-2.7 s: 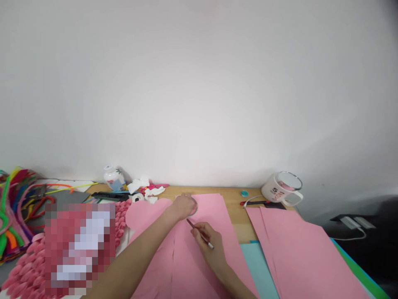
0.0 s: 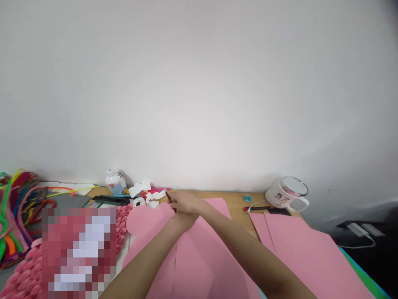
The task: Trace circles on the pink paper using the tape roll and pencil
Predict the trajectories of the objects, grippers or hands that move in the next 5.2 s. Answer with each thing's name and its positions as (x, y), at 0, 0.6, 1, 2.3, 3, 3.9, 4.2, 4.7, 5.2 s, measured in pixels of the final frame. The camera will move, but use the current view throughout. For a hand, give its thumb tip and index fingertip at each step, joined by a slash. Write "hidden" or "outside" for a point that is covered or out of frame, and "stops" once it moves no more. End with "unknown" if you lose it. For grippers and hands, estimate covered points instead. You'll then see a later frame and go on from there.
dark red pencil: (170, 199) (169, 201) (176, 193) (221, 222) (223, 229) (225, 223) (222, 228) (219, 231) (226, 225)
thin clear tape roll: hidden hidden hidden (191, 211) (193, 232) (195, 243) stops
right hand: (172, 205)/(170, 206) (173, 206)/(169, 207) (176, 193)/(172, 191) (218, 216)/(218, 221) (222, 220)/(221, 225) (224, 218)/(222, 221) (222, 222)/(220, 225) (219, 225)/(219, 229) (225, 218)/(226, 222)

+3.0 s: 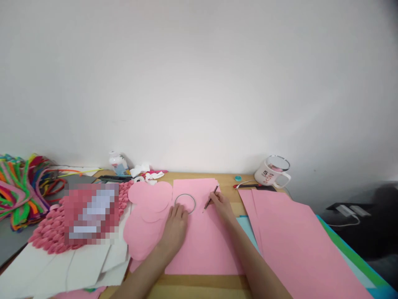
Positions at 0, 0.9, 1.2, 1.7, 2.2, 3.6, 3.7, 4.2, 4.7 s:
dark red pencil: (211, 199) (213, 195) (209, 197) (206, 199) (213, 195) (211, 193) (211, 193) (212, 193) (195, 185)
left hand: (179, 219)/(187, 213) (184, 223)/(188, 225) (183, 223)/(188, 223) (183, 224)/(190, 221) (185, 213)/(194, 206) stops
right hand: (209, 191)/(209, 197) (212, 190)/(211, 194) (209, 191)/(208, 196) (206, 193)/(206, 199) (212, 189)/(213, 193) (210, 190)/(211, 194) (210, 190)/(211, 194) (211, 191)/(212, 194) (192, 183)/(195, 183)

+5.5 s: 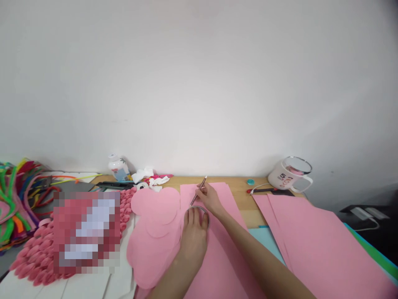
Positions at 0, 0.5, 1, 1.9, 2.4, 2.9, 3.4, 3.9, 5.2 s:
dark red pencil: (198, 192) (216, 194) (227, 202) (231, 214) (226, 249) (217, 258) (224, 255) (228, 260) (250, 223)
left hand: (199, 228)/(204, 215) (198, 226)/(205, 214) (199, 225)/(206, 220) (201, 224)/(207, 221) (202, 226)/(206, 224) (203, 224)/(206, 219) stops
right hand: (196, 190)/(197, 188) (211, 192)/(215, 191) (224, 201)/(228, 199) (225, 213)/(227, 212) (218, 247)/(213, 246) (210, 255)/(204, 251) (217, 253)/(210, 248) (221, 258)/(215, 256) (242, 224)/(238, 222)

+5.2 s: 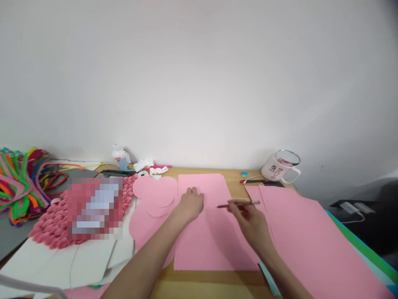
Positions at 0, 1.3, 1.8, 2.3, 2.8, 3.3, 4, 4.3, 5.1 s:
dark red pencil: (238, 204) (173, 188) (194, 176) (230, 187) (237, 191) (239, 188) (239, 188) (240, 188) (242, 184)
thin clear tape roll: (193, 203) hidden (195, 202) (193, 203) (211, 197) (220, 201) stops
left hand: (196, 205)/(199, 202) (199, 218)/(204, 208) (193, 211)/(199, 201) (190, 214)/(197, 216) (207, 207)/(210, 211) (212, 213)/(221, 208) (209, 219)/(221, 210) (211, 219)/(222, 212) (221, 208)/(227, 199)
right hand: (230, 204)/(228, 204) (173, 189)/(173, 191) (192, 177)/(193, 180) (227, 183)/(228, 189) (236, 186)/(234, 191) (238, 183)/(235, 187) (239, 182)/(236, 187) (239, 182)/(236, 187) (241, 180)/(240, 185)

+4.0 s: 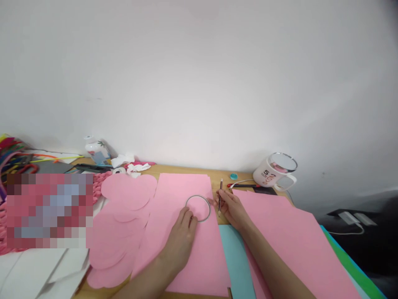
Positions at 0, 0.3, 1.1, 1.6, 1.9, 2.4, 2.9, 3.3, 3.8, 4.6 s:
dark red pencil: (220, 197) (221, 197) (224, 192) (218, 186) (211, 180) (202, 182) (220, 186) (226, 201) (239, 216) (228, 238)
left hand: (183, 229)/(198, 219) (185, 229)/(199, 221) (199, 217)/(208, 206) (201, 220)/(208, 207) (201, 221)/(208, 206) (201, 220)/(207, 207) (199, 218)/(208, 208) (199, 216)/(208, 211) (203, 214)/(206, 211) (194, 214)/(202, 218)
right hand: (220, 190)/(217, 195) (221, 191)/(217, 195) (224, 188)/(223, 192) (217, 183)/(217, 187) (207, 177)/(208, 182) (201, 178)/(201, 183) (216, 183)/(218, 187) (222, 196)/(225, 201) (229, 209)/(227, 212) (218, 228)/(216, 234)

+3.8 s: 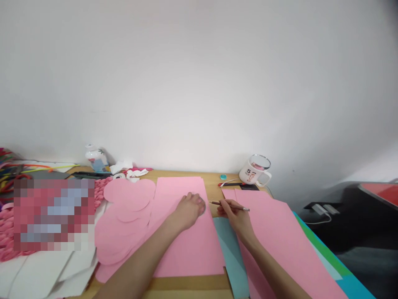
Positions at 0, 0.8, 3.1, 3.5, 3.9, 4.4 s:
dark red pencil: (229, 206) (222, 225) (170, 193) (173, 193) (192, 179) (218, 180)
right hand: (221, 200)/(220, 205) (213, 217)/(212, 224) (177, 205)/(175, 204) (175, 197)/(174, 197) (191, 181)/(191, 182) (211, 179)/(214, 182)

